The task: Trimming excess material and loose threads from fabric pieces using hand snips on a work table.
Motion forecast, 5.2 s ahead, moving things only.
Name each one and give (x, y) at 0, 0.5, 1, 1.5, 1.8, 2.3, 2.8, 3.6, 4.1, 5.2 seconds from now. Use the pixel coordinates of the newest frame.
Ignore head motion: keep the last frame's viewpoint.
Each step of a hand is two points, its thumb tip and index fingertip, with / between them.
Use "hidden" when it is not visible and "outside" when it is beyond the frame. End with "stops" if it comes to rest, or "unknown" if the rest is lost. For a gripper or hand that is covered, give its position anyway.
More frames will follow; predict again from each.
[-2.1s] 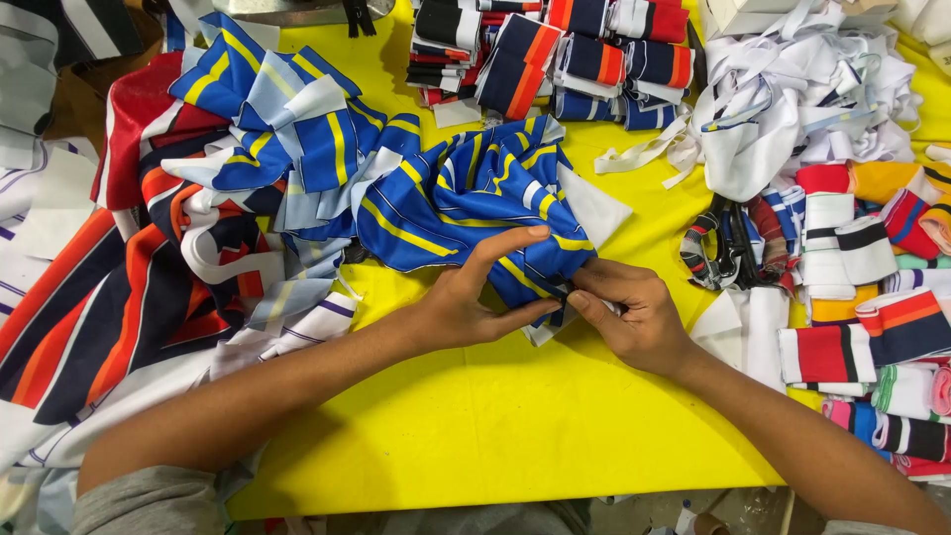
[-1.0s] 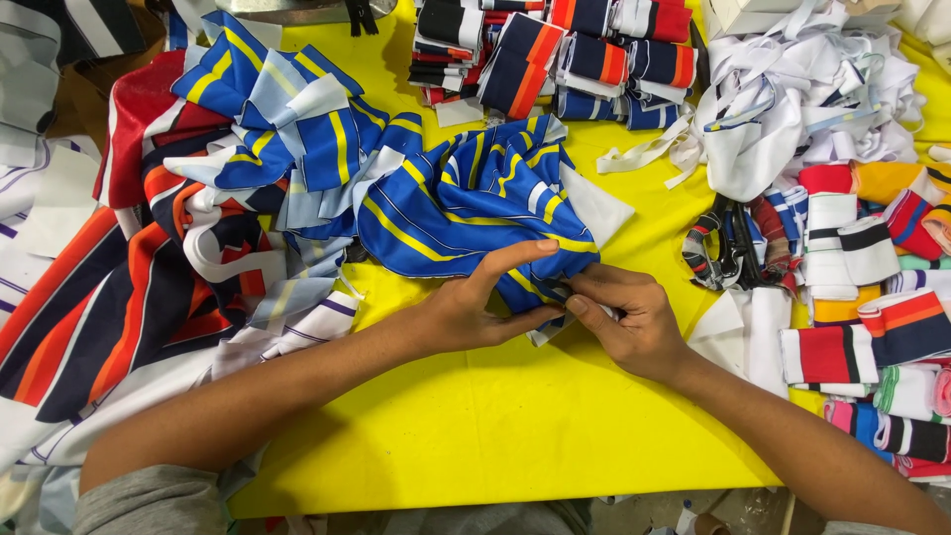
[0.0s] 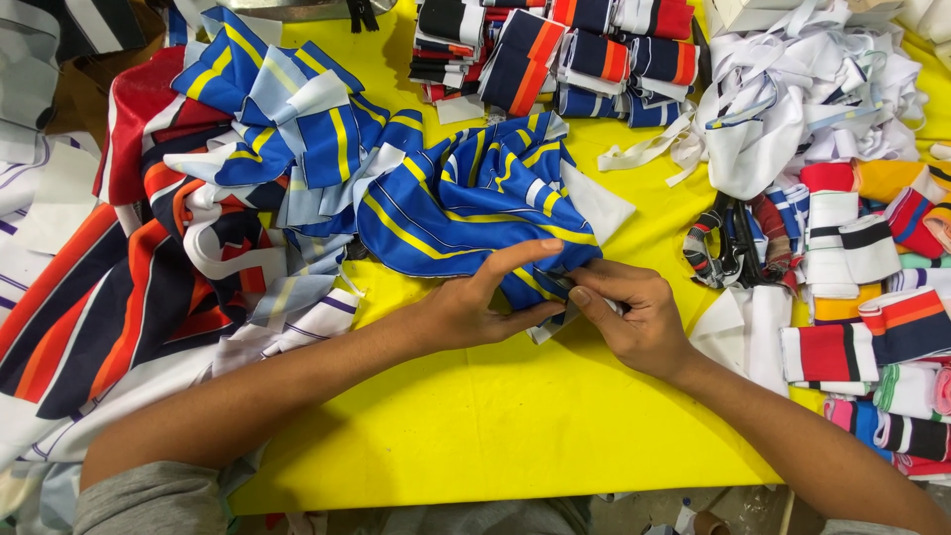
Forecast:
blue fabric with yellow stripes: (483, 205) (486, 202) (500, 206) (505, 205) (509, 209) (510, 206) (507, 208) (502, 204) stops
black hand snips with white-wrapped handle: (572, 288) (595, 266) (607, 294) (593, 278) (576, 285) (581, 275) (578, 283) (580, 287) stops
left hand: (557, 306)/(558, 238) (544, 284)/(538, 205) (525, 233)/(503, 170) (532, 242)/(523, 177) (528, 237)/(523, 180) (531, 232)/(519, 168) (541, 249)/(529, 169) (543, 272)/(534, 185) (546, 274)/(534, 185) (546, 280)/(536, 195)
right hand: (578, 285)/(553, 272) (595, 273)/(576, 274) (569, 291)/(575, 278) (578, 286)/(560, 269) (566, 305)/(544, 274) (578, 276)/(548, 262) (584, 271)/(554, 309) (579, 278)/(551, 297) (576, 277)/(556, 309) (576, 278)/(563, 317)

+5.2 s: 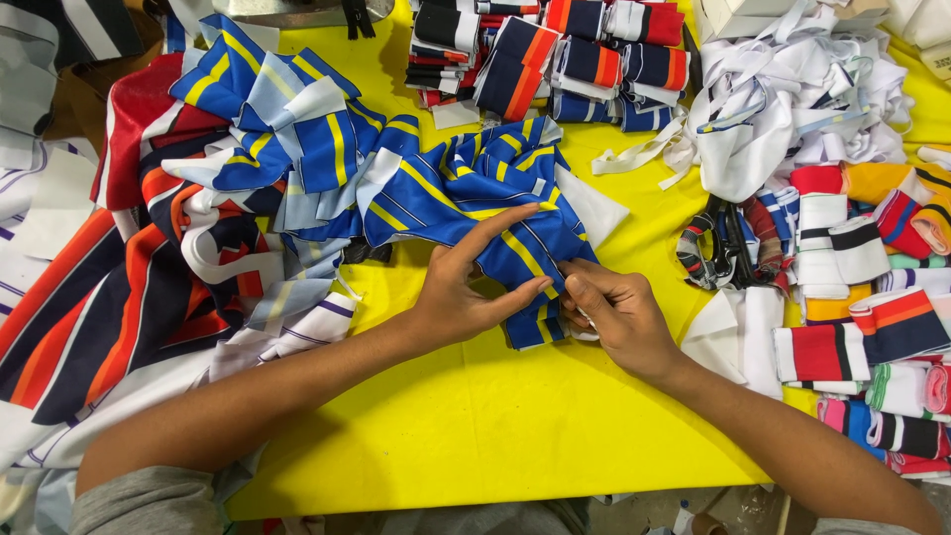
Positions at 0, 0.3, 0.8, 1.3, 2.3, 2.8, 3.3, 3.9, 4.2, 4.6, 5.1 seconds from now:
left hand: (541, 283)/(531, 200) (543, 287)/(536, 204) (545, 293)/(538, 210) (547, 297)/(543, 213) (553, 306)/(550, 217) (552, 305)/(548, 218) (547, 281)/(551, 213) (546, 293)/(548, 220) (548, 295)/(552, 221) (552, 299)/(554, 220) (552, 303)/(556, 222)

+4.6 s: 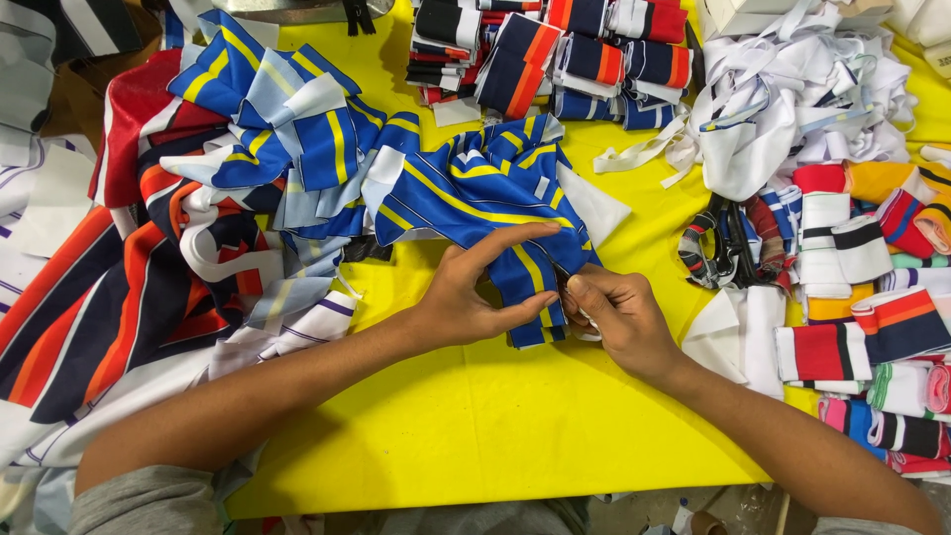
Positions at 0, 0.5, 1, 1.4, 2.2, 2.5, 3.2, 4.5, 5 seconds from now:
blue fabric with yellow stripes: (495, 208) (495, 209) (494, 209) (498, 207) (499, 202) (507, 207) (522, 207) (518, 204) (525, 196)
black hand snips with white-wrapped handle: (574, 290) (573, 291) (573, 289) (583, 285) (603, 266) (626, 252) (648, 242) (652, 251) (613, 263)
left hand: (553, 297)/(556, 218) (553, 301)/(558, 219) (552, 304)/(556, 221) (526, 260)/(532, 186) (524, 268)/(534, 280) (527, 290)/(532, 301) (540, 282)/(552, 287) (525, 240)/(555, 216) (531, 252)/(538, 265)
right hand: (575, 278)/(575, 324) (575, 276)/(573, 324) (574, 277)/(574, 322) (581, 264)/(577, 309) (569, 264)/(576, 251) (579, 247)/(603, 251) (607, 223)/(626, 238) (617, 244)/(618, 206) (588, 251)/(578, 217)

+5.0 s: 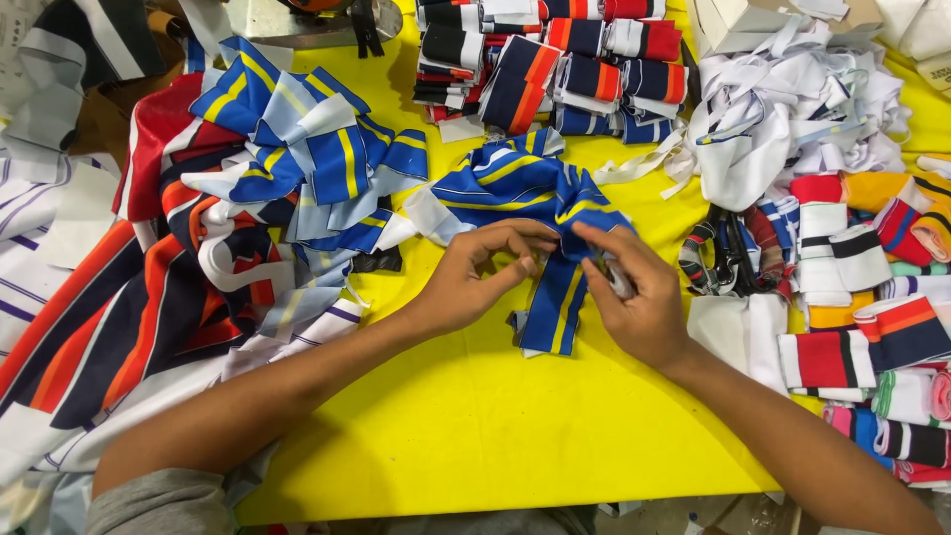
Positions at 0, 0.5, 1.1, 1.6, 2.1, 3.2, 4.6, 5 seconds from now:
blue fabric with yellow stripes: (528, 208) (530, 207) (528, 208) (523, 208) (525, 219) (521, 223) stops
black hand snips with white-wrapped handle: (614, 272) (592, 285) (599, 303) (605, 285) (612, 280) (609, 268) (628, 278) (614, 282)
left hand: (534, 262)/(541, 274) (538, 265)/(542, 277) (547, 260)/(558, 234) (542, 254)/(539, 271) (543, 268)/(547, 255) (548, 276)/(558, 253) (553, 278)/(564, 302) (555, 301)/(591, 230)
right hand: (590, 261)/(579, 228) (568, 276)/(551, 243) (573, 297)/(553, 255) (569, 280)/(560, 239) (574, 281)/(571, 241) (588, 276)/(577, 266) (581, 280)/(584, 289) (587, 302)/(575, 287)

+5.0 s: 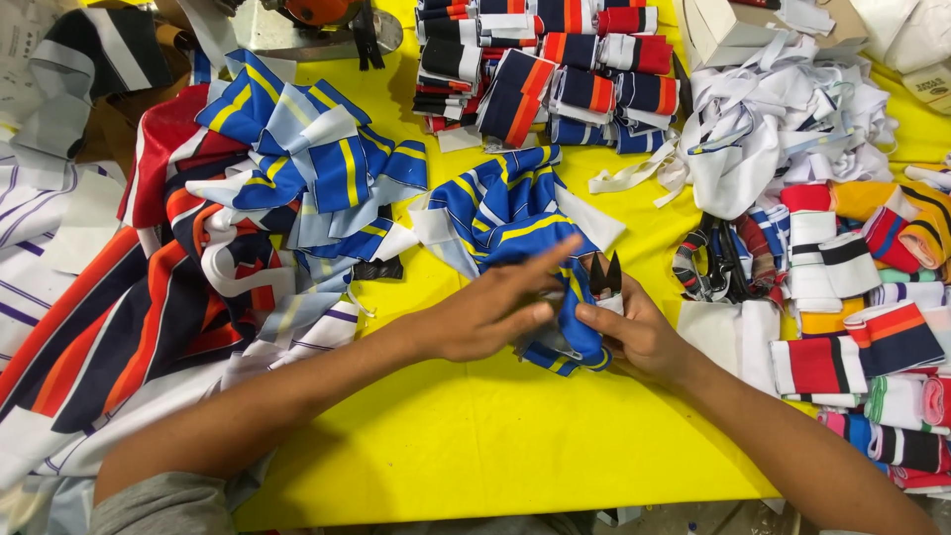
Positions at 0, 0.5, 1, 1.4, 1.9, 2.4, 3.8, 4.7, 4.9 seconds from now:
black hand snips with white-wrapped handle: (606, 288) (603, 287) (579, 289) (574, 295) (577, 299) (578, 301) (575, 300) stops
left hand: (548, 306)/(583, 237) (550, 294)/(570, 237) (523, 250)/(525, 222) (535, 266)/(531, 203) (546, 296)/(548, 219) (551, 307)/(551, 223) (551, 318)/(552, 227) (550, 324)/(555, 232) (549, 324)/(556, 238)
right hand: (580, 308)/(569, 293) (576, 311)/(568, 300) (575, 282)/(552, 330) (583, 271)/(577, 334) (579, 279)/(568, 326) (573, 278)/(569, 327) (572, 278)/(569, 325) (573, 280)/(566, 324) (576, 280)/(562, 321)

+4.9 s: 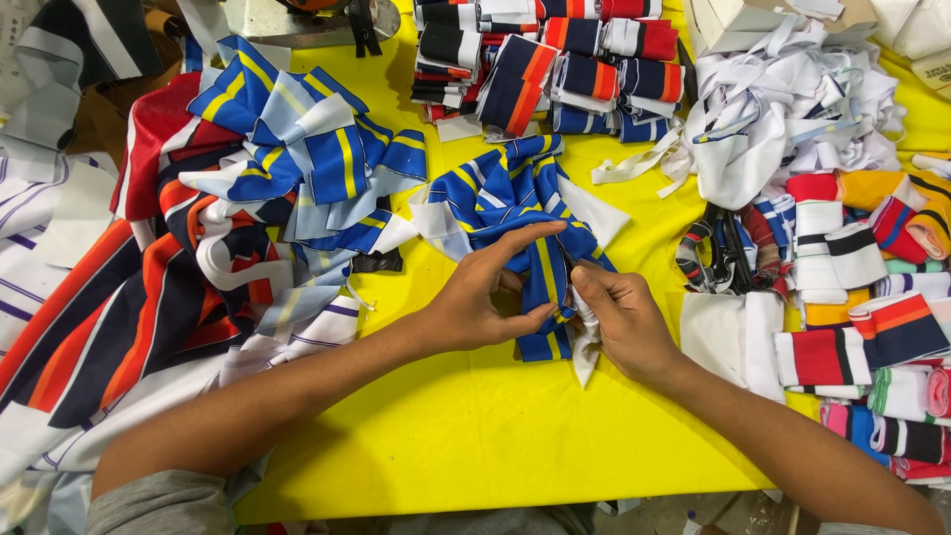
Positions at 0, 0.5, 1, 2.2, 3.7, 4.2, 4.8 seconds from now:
blue fabric with yellow stripes: (520, 224) (522, 228) (518, 221) (526, 221) (534, 236) (542, 229) (517, 222)
black hand snips with white-wrapped handle: (576, 285) (574, 269) (617, 272) (633, 251) (643, 241) (645, 258) (585, 287)
left hand: (552, 316)/(560, 229) (543, 279)/(541, 203) (538, 269)/(532, 218) (538, 273)/(540, 235) (558, 332)/(544, 309) (497, 224)/(510, 211) (514, 284)/(482, 314)
right hand: (579, 271)/(565, 312) (584, 273)/(579, 320) (601, 274)/(586, 280) (608, 251)/(595, 253) (612, 246)/(612, 235) (592, 256)/(612, 243) (557, 290)/(567, 280)

